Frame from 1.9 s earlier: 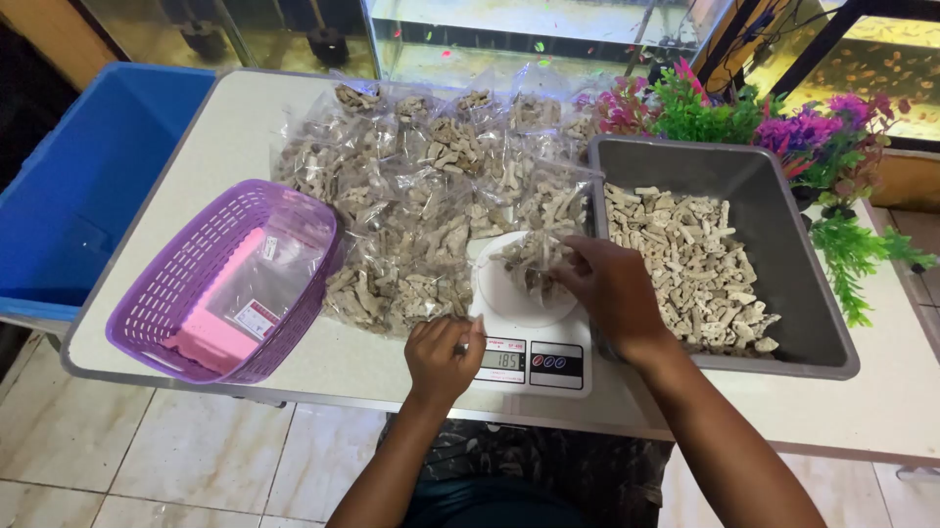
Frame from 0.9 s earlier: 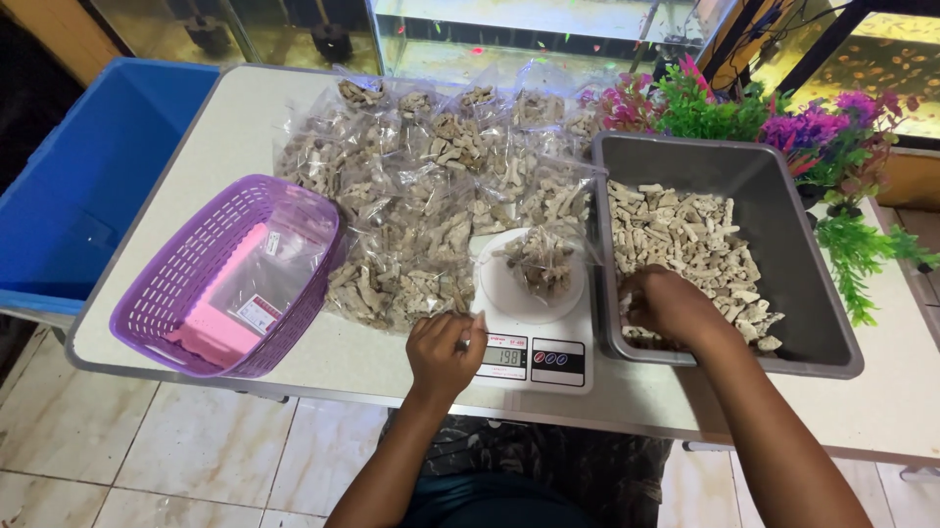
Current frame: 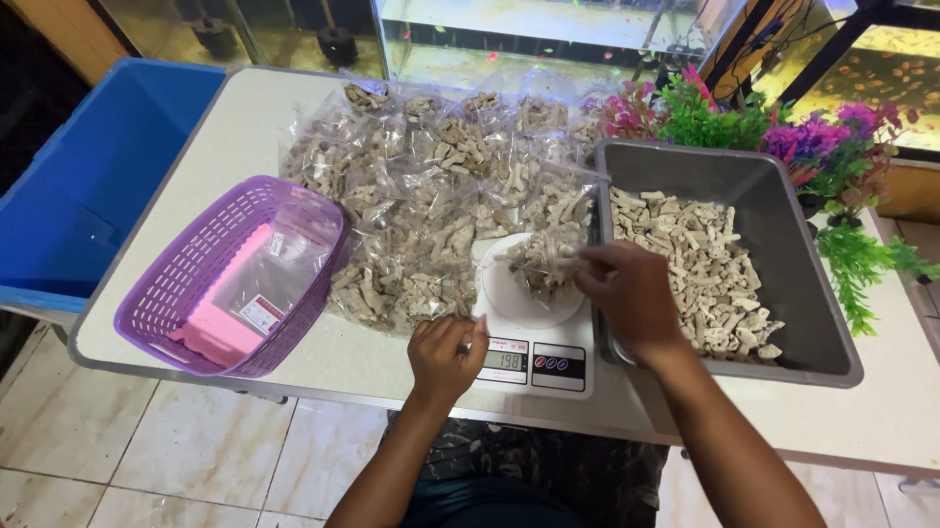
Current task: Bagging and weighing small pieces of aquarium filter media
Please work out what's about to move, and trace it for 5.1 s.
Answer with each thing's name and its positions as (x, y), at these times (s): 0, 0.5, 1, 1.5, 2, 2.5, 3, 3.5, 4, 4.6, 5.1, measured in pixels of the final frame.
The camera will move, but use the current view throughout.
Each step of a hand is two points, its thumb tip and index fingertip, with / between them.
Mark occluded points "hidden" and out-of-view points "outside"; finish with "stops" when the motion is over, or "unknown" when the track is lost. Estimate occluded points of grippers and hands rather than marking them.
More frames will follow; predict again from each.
clear bag filled with coral pieces: (542, 265) (542, 265) (542, 265) (542, 265) (549, 263) (534, 212) (518, 167) (524, 149) (535, 150) (481, 151) (481, 151)
left hand: (480, 323)/(476, 336) (480, 322)/(476, 335) (480, 322)/(476, 335) (498, 319)/(489, 320) (540, 304)/(545, 215) (546, 240)/(529, 177) (542, 152)/(523, 126) (529, 122)/(509, 113) (522, 121)/(497, 94) (342, 196)/(334, 199) (309, 251)/(286, 191)
right hand: (570, 273)/(575, 256) (574, 263)/(594, 249) (586, 272)/(601, 264) (607, 251)/(611, 247) (576, 253)/(573, 250) (536, 264)/(542, 200) (537, 201)/(554, 162) (575, 190)/(585, 169) (584, 188)/(593, 170) (602, 269)/(613, 245) (602, 285)/(613, 265)

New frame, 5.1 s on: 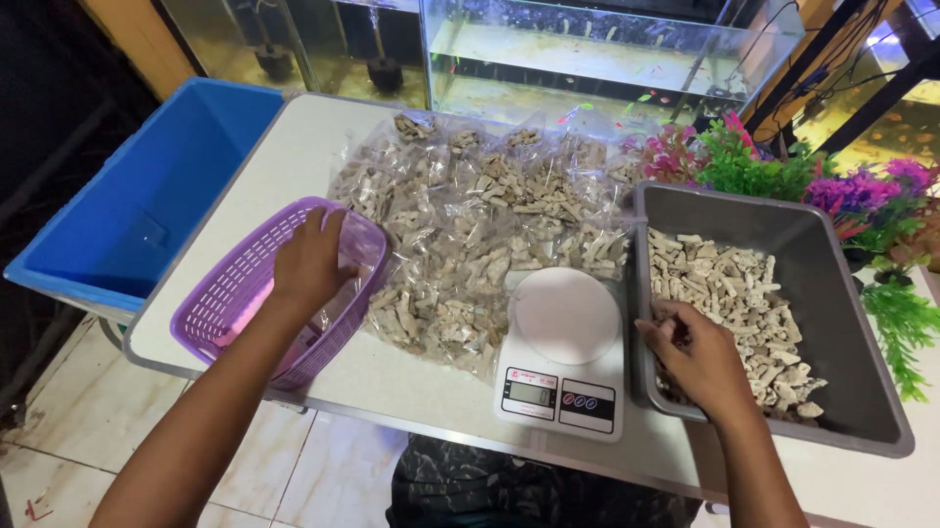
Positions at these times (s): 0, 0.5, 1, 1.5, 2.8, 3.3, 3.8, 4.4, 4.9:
empty clear plastic bag: hidden (346, 266) (337, 272) (344, 265) (347, 259) (359, 245) (556, 328) (592, 341) (587, 333)
left hand: (356, 274)/(341, 216) (365, 260)/(372, 243) (335, 246)/(335, 244) (346, 227)/(359, 216) (365, 209)/(366, 212) (375, 193)/(384, 197) (538, 293)/(523, 298) (597, 325)/(590, 325) (572, 329)/(574, 331)
right hand: (641, 332)/(652, 312) (636, 331)/(647, 308) (638, 332)/(648, 310) (637, 331)/(648, 310) (636, 331)/(648, 311) (635, 331)/(649, 311) (597, 393)/(619, 321) (605, 319)/(601, 318) (606, 335)/(611, 351)

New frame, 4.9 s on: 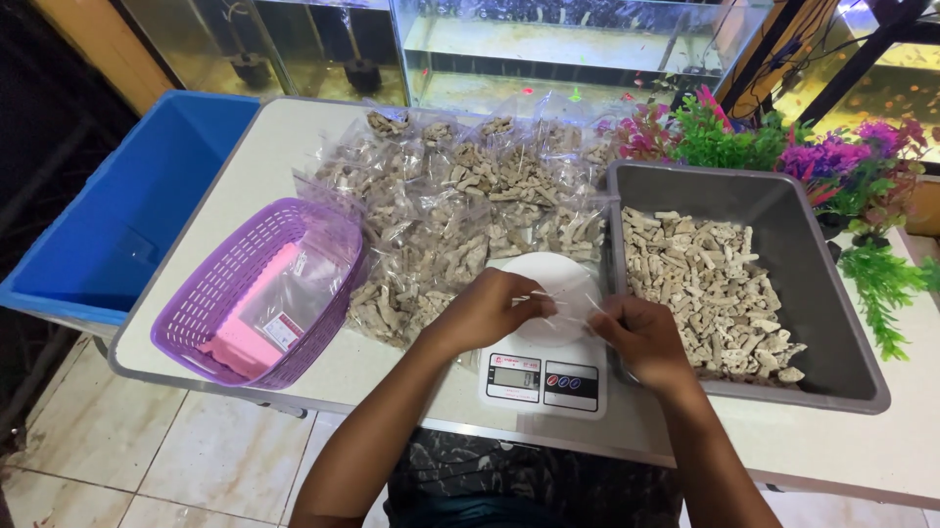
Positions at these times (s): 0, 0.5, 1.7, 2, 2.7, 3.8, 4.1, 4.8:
empty clear plastic bag: (567, 311) (578, 323) (581, 302) (551, 315) (547, 315) (545, 318) stops
left hand: (550, 307)/(553, 309) (557, 319)/(555, 322) (541, 326)/(550, 319) (520, 307)/(530, 302) (528, 320)/(517, 293) (534, 334)/(526, 311) (526, 319)/(528, 307) (501, 303)/(512, 301)
right hand: (587, 312)/(593, 328) (593, 343)/(581, 337) (605, 297)/(600, 304) (575, 331)/(565, 314) (580, 319)/(561, 313) (581, 321)/(563, 320) (584, 317)/(571, 315) (592, 315)/(569, 302)

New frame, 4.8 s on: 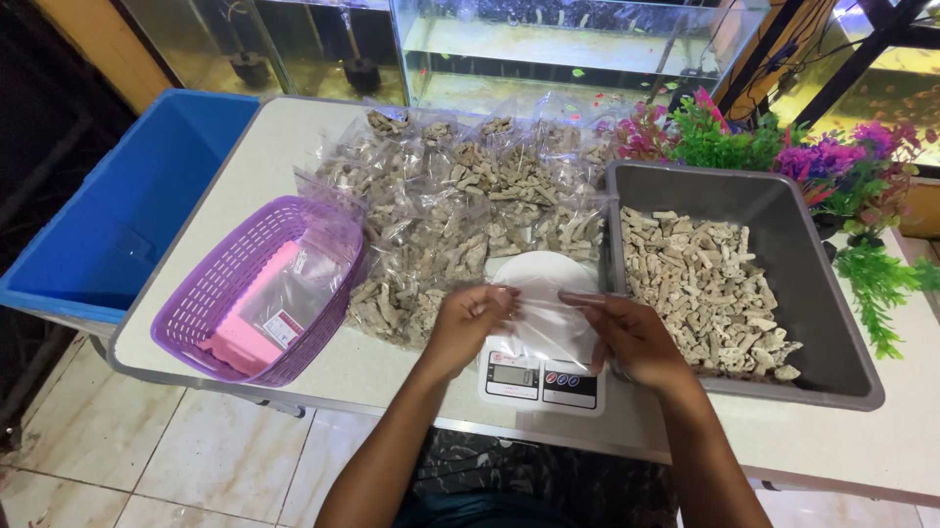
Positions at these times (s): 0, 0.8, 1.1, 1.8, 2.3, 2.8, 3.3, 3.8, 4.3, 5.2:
empty clear plastic bag: (546, 323) (539, 317) (540, 317) (542, 305) (542, 303) (538, 298) (540, 297) (540, 296) (541, 296) (537, 309)
left hand: (504, 301)/(514, 298) (520, 316)/(509, 299) (505, 296)/(515, 298) (493, 280)/(505, 283) (503, 292)/(504, 293) (520, 327)/(510, 289) (517, 333)/(511, 306) (511, 323)/(511, 309) (512, 327)/(507, 305) (499, 300)/(497, 292)
right hand: (594, 312)/(571, 300) (585, 321)/(559, 298) (583, 322)/(560, 288) (573, 337)/(554, 329) (569, 337)/(549, 332) (573, 324)/(555, 320) (577, 322)/(556, 315) (581, 322)/(560, 313) (582, 318)/(562, 307) (585, 316)/(565, 276)

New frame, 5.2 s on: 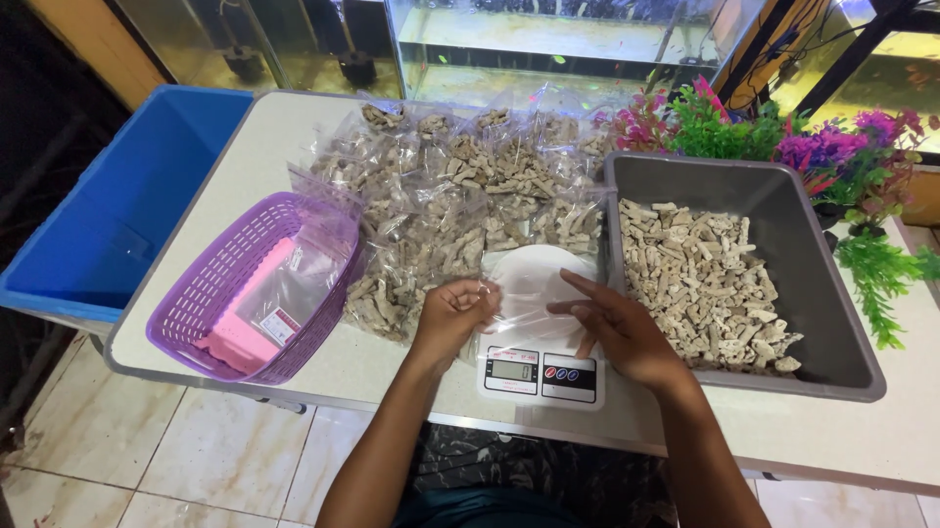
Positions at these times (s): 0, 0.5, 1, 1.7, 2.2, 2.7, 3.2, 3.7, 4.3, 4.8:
empty clear plastic bag: (535, 304) (534, 305) (535, 302) (555, 305) (556, 304) (557, 307) (559, 308) (564, 312) (575, 309) (575, 294)
left hand: (497, 295)/(495, 287) (496, 293)/(493, 288) (484, 282)/(494, 279) (559, 385)/(566, 269) (563, 372)/(561, 263) (571, 360)/(564, 262) (563, 370)/(560, 268) (560, 330)/(553, 321) (566, 312)/(570, 298) (570, 305)/(563, 284)
right hand: (583, 310)/(563, 270) (575, 317)/(555, 283) (578, 318)/(556, 278) (573, 324)/(552, 279) (591, 306)/(581, 282) (755, 347)/(750, 326) (788, 346)/(786, 350) (779, 350)/(790, 342) (645, 304)/(634, 280) (604, 306)/(591, 280)

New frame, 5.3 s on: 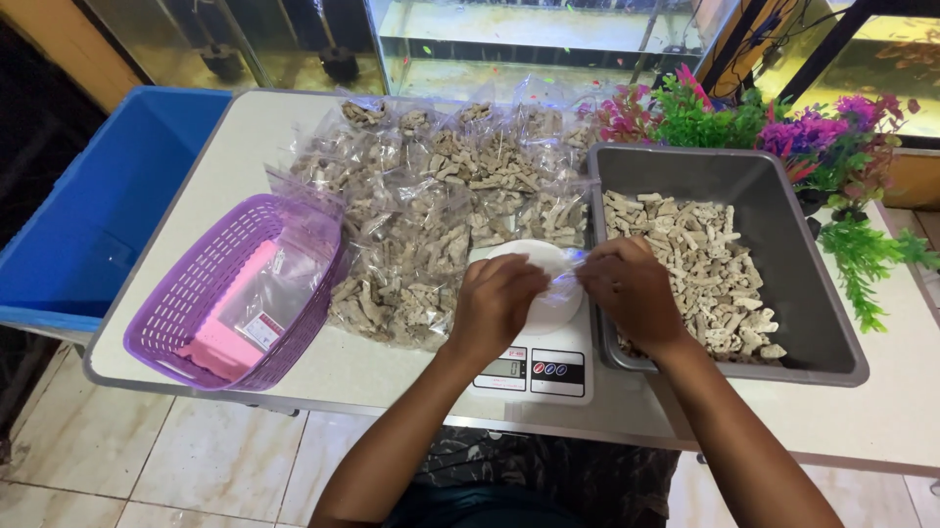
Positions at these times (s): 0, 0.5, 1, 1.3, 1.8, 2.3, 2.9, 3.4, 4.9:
empty clear plastic bag: (560, 276) (558, 287) (542, 288) (547, 291) (550, 282) (550, 282) (552, 283) (567, 291) (548, 289)
left hand: (541, 285)/(546, 287) (536, 288)/(536, 288) (533, 291)/(533, 283) (539, 293)/(541, 284) (549, 291)/(551, 268) (550, 286)/(553, 262) (551, 290)/(558, 265) (570, 289)/(579, 269) (522, 285)/(537, 283)
right hand: (583, 271)/(582, 275) (588, 279)/(568, 270) (568, 298)/(558, 292) (562, 297)/(548, 286) (563, 293)/(550, 273) (567, 299)/(554, 287) (565, 305)/(558, 291) (565, 292)/(564, 271) (637, 343)/(636, 313)

